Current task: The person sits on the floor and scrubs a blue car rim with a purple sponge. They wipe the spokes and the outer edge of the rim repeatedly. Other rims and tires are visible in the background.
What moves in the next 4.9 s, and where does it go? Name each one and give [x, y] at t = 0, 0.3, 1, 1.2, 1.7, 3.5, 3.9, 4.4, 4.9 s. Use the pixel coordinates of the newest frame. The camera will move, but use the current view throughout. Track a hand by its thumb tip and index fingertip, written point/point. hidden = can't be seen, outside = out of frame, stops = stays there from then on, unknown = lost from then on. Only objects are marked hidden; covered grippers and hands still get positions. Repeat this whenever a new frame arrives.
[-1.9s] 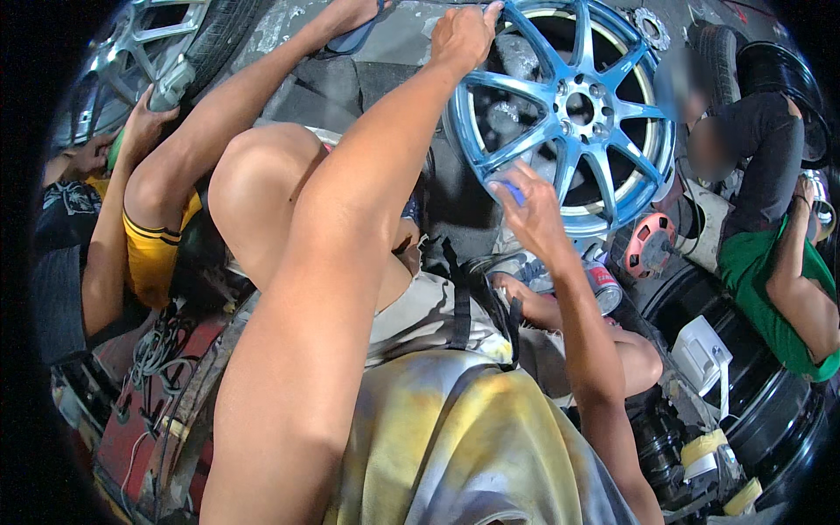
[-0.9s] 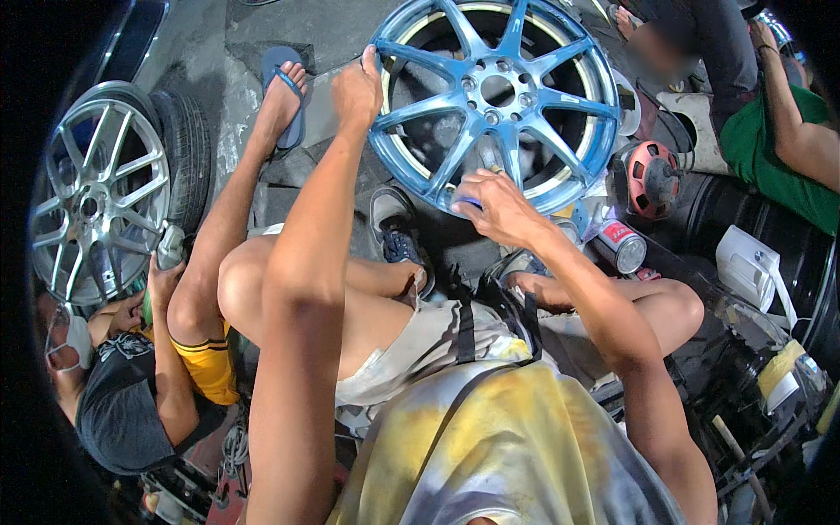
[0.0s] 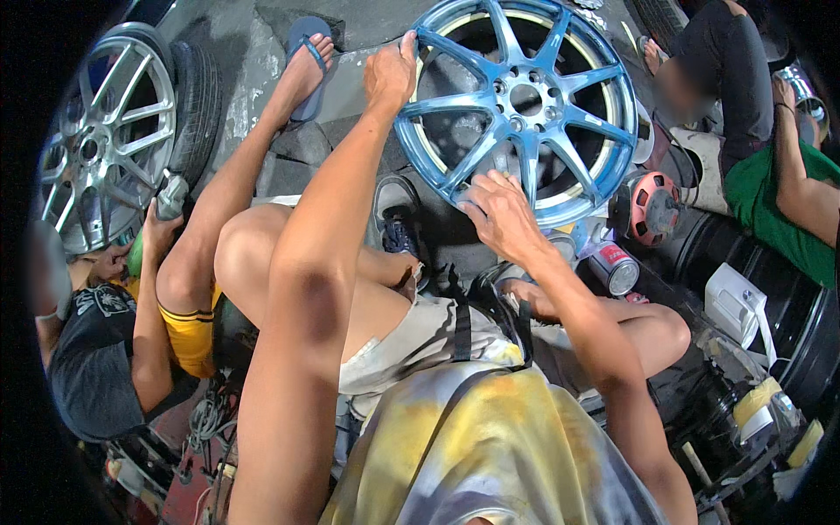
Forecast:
purple sponge: [469, 197] [479, 190] [476, 196] [476, 195] [464, 192] [472, 200] [466, 215] [501, 267] [492, 269]
left hand: [413, 34]/[399, 56] [415, 32]/[400, 52] [418, 33]/[406, 52] [415, 33]/[402, 54] [414, 34]/[401, 58] [419, 33]/[407, 52] [416, 31]/[402, 51] [429, 154]/[424, 145] [421, 217]/[444, 180]
right hand: [465, 205]/[467, 200] [470, 188]/[474, 188] [471, 188]/[473, 191] [468, 190]/[471, 194] [466, 204]/[466, 199] [465, 192]/[470, 195] [458, 213]/[463, 212] [491, 269]/[500, 262] [487, 262]/[501, 257]

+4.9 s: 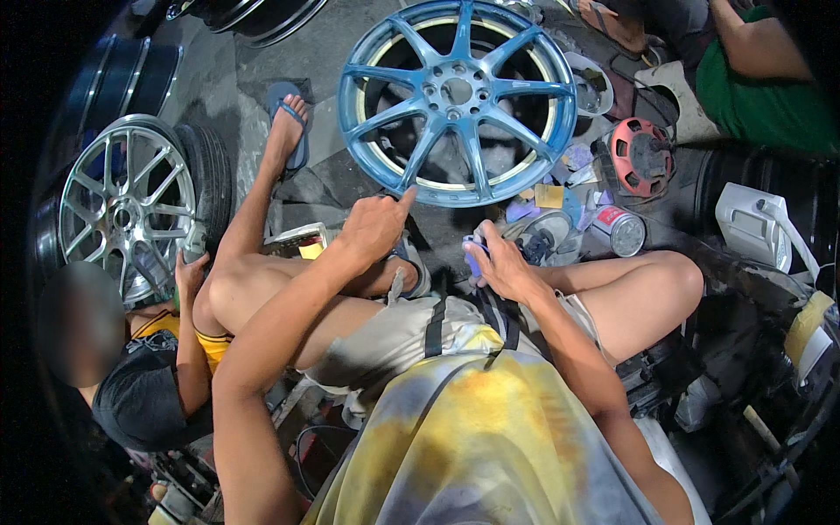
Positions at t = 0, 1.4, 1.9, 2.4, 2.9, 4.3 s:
purple sponge: [474, 256] [466, 267] [475, 253] [490, 241] [549, 185] [556, 200]
left hand: [396, 223]/[409, 185] [447, 210]/[458, 195] [448, 259]/[447, 247] [463, 239]/[464, 221] [467, 237]/[462, 198] [535, 145]/[511, 153]
right hand: [466, 250]/[482, 242] [464, 275]/[461, 251] [457, 268]/[470, 263] [488, 247]/[491, 232] [540, 183]/[558, 158] [552, 199]/[560, 196]

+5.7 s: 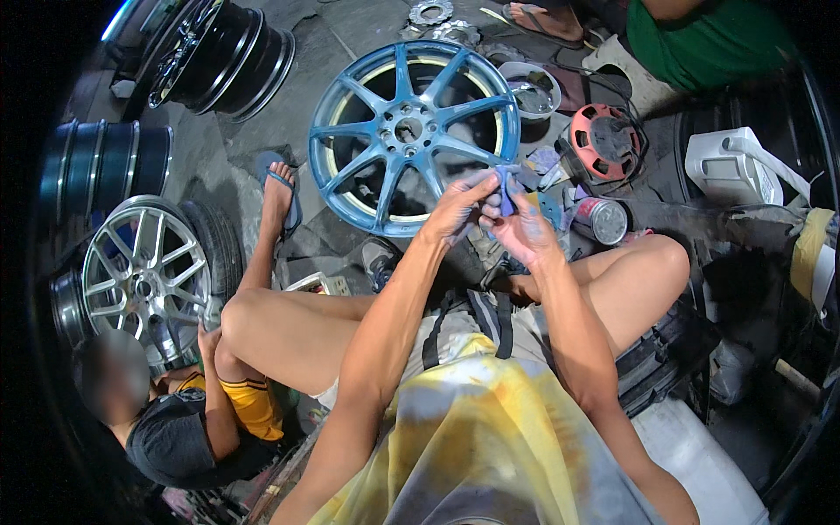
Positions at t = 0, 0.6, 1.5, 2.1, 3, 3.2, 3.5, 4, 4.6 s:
purple sponge: [505, 188] [481, 164] [485, 162] [489, 162] [487, 168] [484, 156] [480, 155] [490, 163] [486, 194]
left hand: [493, 177]/[507, 176] [494, 161]/[484, 154] [492, 161]/[482, 157] [499, 158]/[488, 155] [497, 159]/[484, 157] [494, 156]/[484, 153] [491, 154]/[478, 150] [498, 162]/[489, 158] [498, 190]/[488, 186]
right hand: [512, 180]/[495, 185] [456, 240]/[467, 250] [450, 246]/[456, 248] [456, 247]/[462, 248] [460, 253]/[464, 249] [455, 243]/[463, 246] [451, 243]/[461, 244] [455, 245]/[467, 244] [496, 228]/[502, 222]

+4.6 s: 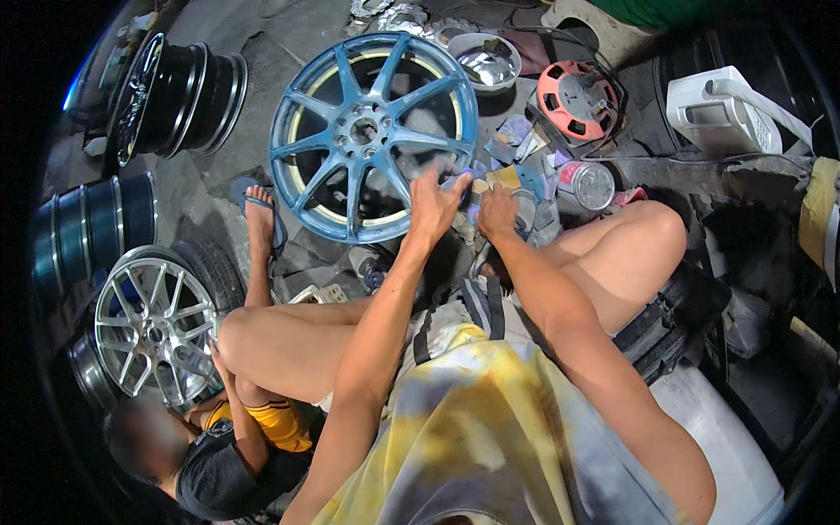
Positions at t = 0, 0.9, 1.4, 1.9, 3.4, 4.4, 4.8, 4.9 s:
purple sponge: [455, 180] [459, 156] [463, 144] [461, 164] [480, 130] [487, 93] [361, 31] [326, 50]
left hand: [467, 174]/[456, 171] [475, 148]/[456, 155] [473, 142]/[458, 145] [474, 151]/[458, 153] [464, 187]/[454, 189] [385, 235]/[373, 227] [372, 266]/[365, 254] [366, 270]/[360, 253]
right hand: [480, 208]/[486, 200] [464, 210]/[473, 200] [464, 212]/[473, 203] [463, 212]/[473, 202] [476, 123]/[477, 118] [478, 90]/[485, 90] [354, 38]/[362, 31] [321, 60]/[325, 53]

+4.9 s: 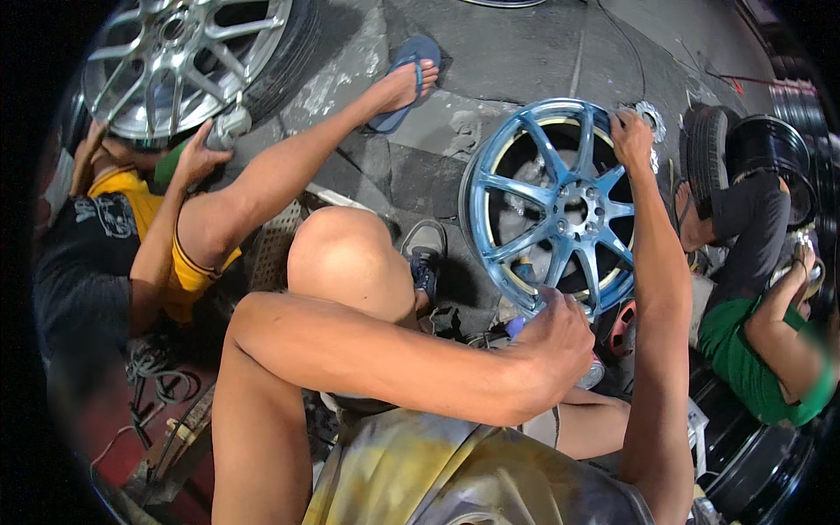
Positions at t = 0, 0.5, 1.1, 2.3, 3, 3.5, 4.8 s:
purple sponge: [621, 119] [506, 122] [494, 150] [597, 102] [609, 321] [595, 305] [532, 311]
left hand: [549, 358]/[547, 334] [540, 369]/[541, 340] [542, 369]/[545, 344] [525, 372]/[531, 344] [540, 233]/[536, 226] [504, 205]/[504, 195] [627, 280]/[623, 272]
right hand: [611, 118]/[614, 116] [516, 150]/[499, 131] [506, 183]/[489, 168] [595, 107]/[601, 107] [621, 319]/[611, 315] [610, 303]/[605, 298] [523, 324]/[527, 316]

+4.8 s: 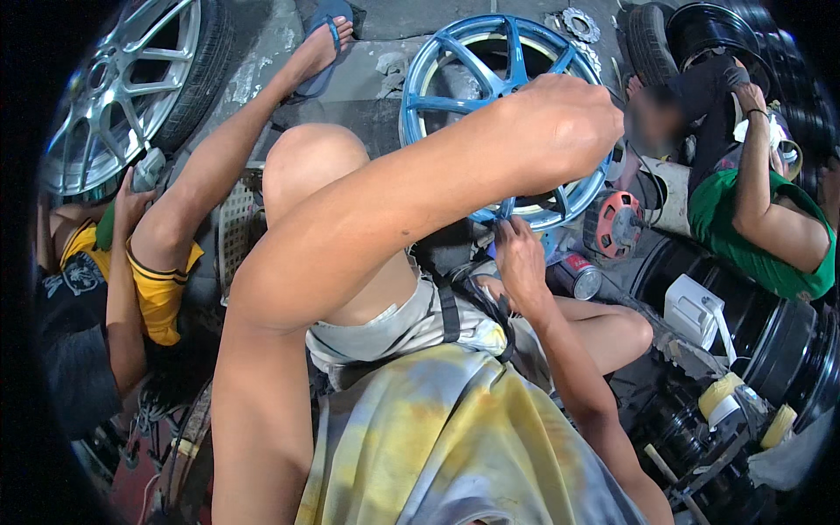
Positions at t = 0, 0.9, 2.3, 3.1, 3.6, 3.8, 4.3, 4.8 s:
purple sponge: [507, 223] [499, 192] [501, 222] [460, 200] [469, 211] [459, 187] [509, 234] [496, 220]
left hand: [586, 139]/[580, 135] [563, 89]/[549, 81] [622, 164]/[606, 154] [620, 134]/[609, 119] [607, 134]/[592, 121] [590, 118]/[586, 107] [584, 124]/[579, 122] [604, 141]/[593, 133]
right hand: [500, 238]/[503, 230] [497, 207]/[498, 207] [498, 234]/[497, 223] [470, 214]/[460, 199] [472, 217]/[463, 208] [462, 192]/[463, 192] [506, 254]/[508, 229] [498, 243]/[501, 218]

